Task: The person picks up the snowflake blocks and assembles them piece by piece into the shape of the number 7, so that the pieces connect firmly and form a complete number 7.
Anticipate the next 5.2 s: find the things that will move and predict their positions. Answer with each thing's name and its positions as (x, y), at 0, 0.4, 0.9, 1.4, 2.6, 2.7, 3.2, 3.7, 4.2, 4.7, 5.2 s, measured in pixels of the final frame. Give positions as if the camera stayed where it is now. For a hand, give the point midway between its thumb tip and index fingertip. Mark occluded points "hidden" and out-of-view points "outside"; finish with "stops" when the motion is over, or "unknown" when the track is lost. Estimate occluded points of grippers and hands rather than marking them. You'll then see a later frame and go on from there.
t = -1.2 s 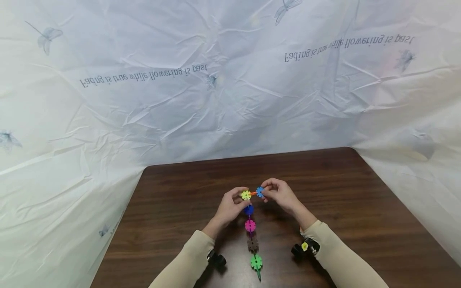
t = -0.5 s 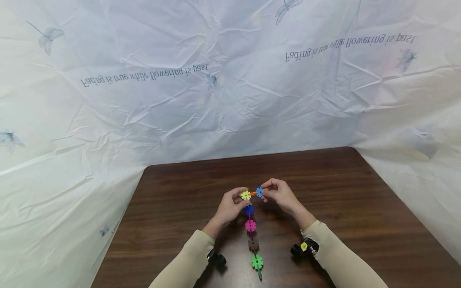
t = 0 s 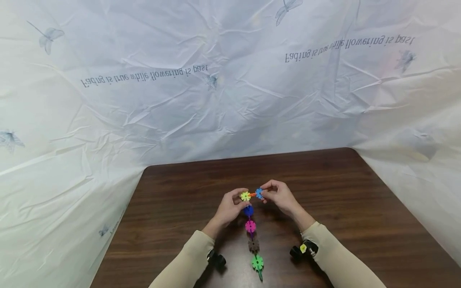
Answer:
right hand: (263, 192) (262, 192) (262, 193) (264, 193) (284, 198) (285, 200) (290, 210) (295, 218) (299, 223) (303, 231) (303, 227)

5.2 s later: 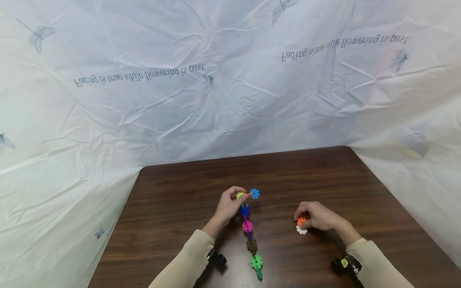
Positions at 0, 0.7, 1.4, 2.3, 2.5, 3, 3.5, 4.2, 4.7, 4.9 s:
orange snowflake block: (301, 222) (294, 218) (277, 201) (267, 192) (266, 192) (264, 191) stops
right hand: (301, 226) (296, 217) (280, 200) (271, 192) (270, 192) (268, 192) (266, 193) (265, 195) stops

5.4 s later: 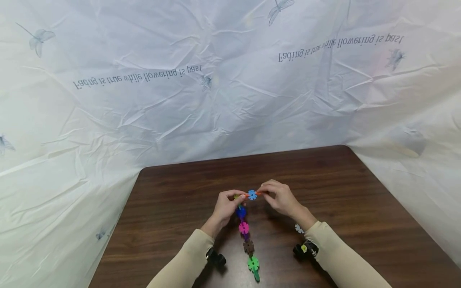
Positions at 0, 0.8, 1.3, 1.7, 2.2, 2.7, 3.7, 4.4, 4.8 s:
right hand: (261, 195) (263, 196) (263, 198) (262, 199) (266, 199) (273, 199) (286, 208) (294, 222) (298, 230)

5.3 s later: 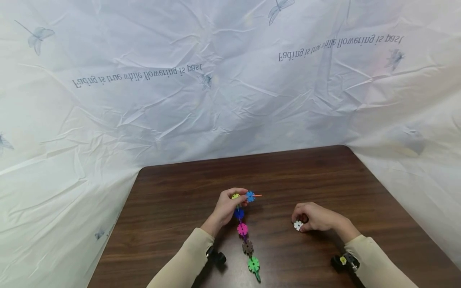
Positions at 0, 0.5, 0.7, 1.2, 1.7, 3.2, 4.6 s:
white snowflake block: (297, 226) (293, 221) (289, 216) (281, 209) (274, 204) (264, 194) (265, 199)
right hand: (299, 230) (294, 223) (290, 218) (282, 209) (276, 204) (267, 194) (268, 197)

